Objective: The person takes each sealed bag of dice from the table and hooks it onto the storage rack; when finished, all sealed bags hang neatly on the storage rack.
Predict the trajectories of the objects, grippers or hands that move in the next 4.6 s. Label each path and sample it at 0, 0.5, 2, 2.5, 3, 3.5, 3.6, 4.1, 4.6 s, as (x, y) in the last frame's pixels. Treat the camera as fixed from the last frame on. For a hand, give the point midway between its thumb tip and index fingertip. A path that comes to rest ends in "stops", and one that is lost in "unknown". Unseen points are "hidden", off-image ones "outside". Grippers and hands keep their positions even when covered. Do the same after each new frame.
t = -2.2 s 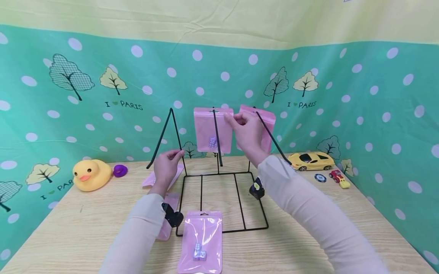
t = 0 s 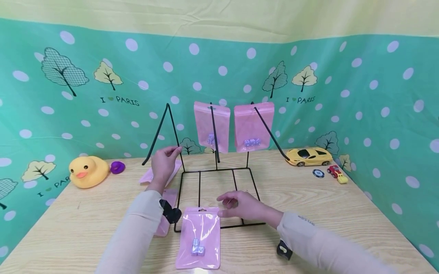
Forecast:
pink sealed bag of dice: (200, 237) (199, 237) (200, 238) (201, 237) (210, 227) (215, 213) (216, 211) (220, 200) (219, 197)
right hand: (215, 209) (210, 219) (211, 217) (214, 218) (221, 206) (225, 198) (227, 195) (234, 184) (237, 179)

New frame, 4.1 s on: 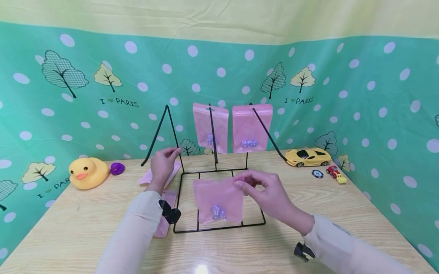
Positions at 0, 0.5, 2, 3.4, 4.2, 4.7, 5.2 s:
pink sealed bag of dice: (219, 200) (218, 197) (212, 161) (212, 133) stops
right hand: (232, 184) (235, 179) (229, 147) (222, 121) (221, 117) (223, 117) (224, 126)

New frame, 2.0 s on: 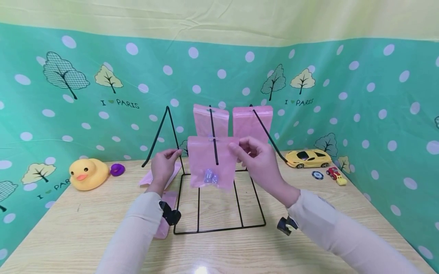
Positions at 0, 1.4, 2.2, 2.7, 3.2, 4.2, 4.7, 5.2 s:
pink sealed bag of dice: (213, 162) (213, 134) stops
right hand: (229, 148) (223, 122) (222, 118) (223, 118) (224, 127) (238, 165) (249, 173) (249, 166)

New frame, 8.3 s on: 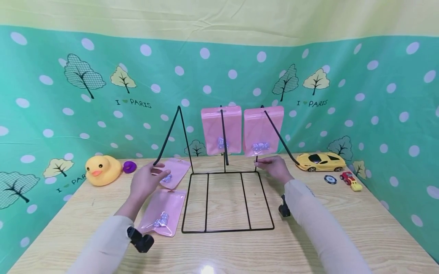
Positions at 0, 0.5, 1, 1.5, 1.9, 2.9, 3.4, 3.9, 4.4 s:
pink sealed bag of dice: (163, 212) (163, 212) (163, 211) (161, 212) (164, 215) (164, 219) (160, 223) (158, 215) (156, 209)
left hand: (162, 170) (151, 189) (155, 196) (159, 197) (158, 202) (157, 202) (153, 203) (149, 201) (144, 191)

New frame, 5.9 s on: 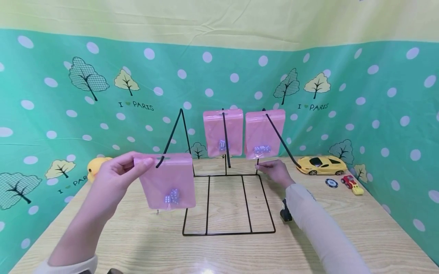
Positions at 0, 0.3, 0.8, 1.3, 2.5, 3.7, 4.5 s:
pink sealed bag of dice: (167, 181) (168, 173) (174, 160) (178, 146) (180, 134) stops
left hand: (151, 163) (153, 155) (158, 142) (162, 131) (168, 115) (136, 137) (154, 166)

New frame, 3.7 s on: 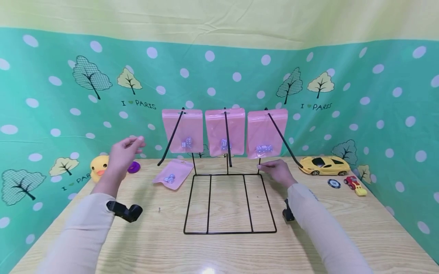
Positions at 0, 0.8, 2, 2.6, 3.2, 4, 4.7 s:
left hand: (138, 136) (157, 165) (162, 178) (159, 172) (160, 167) stops

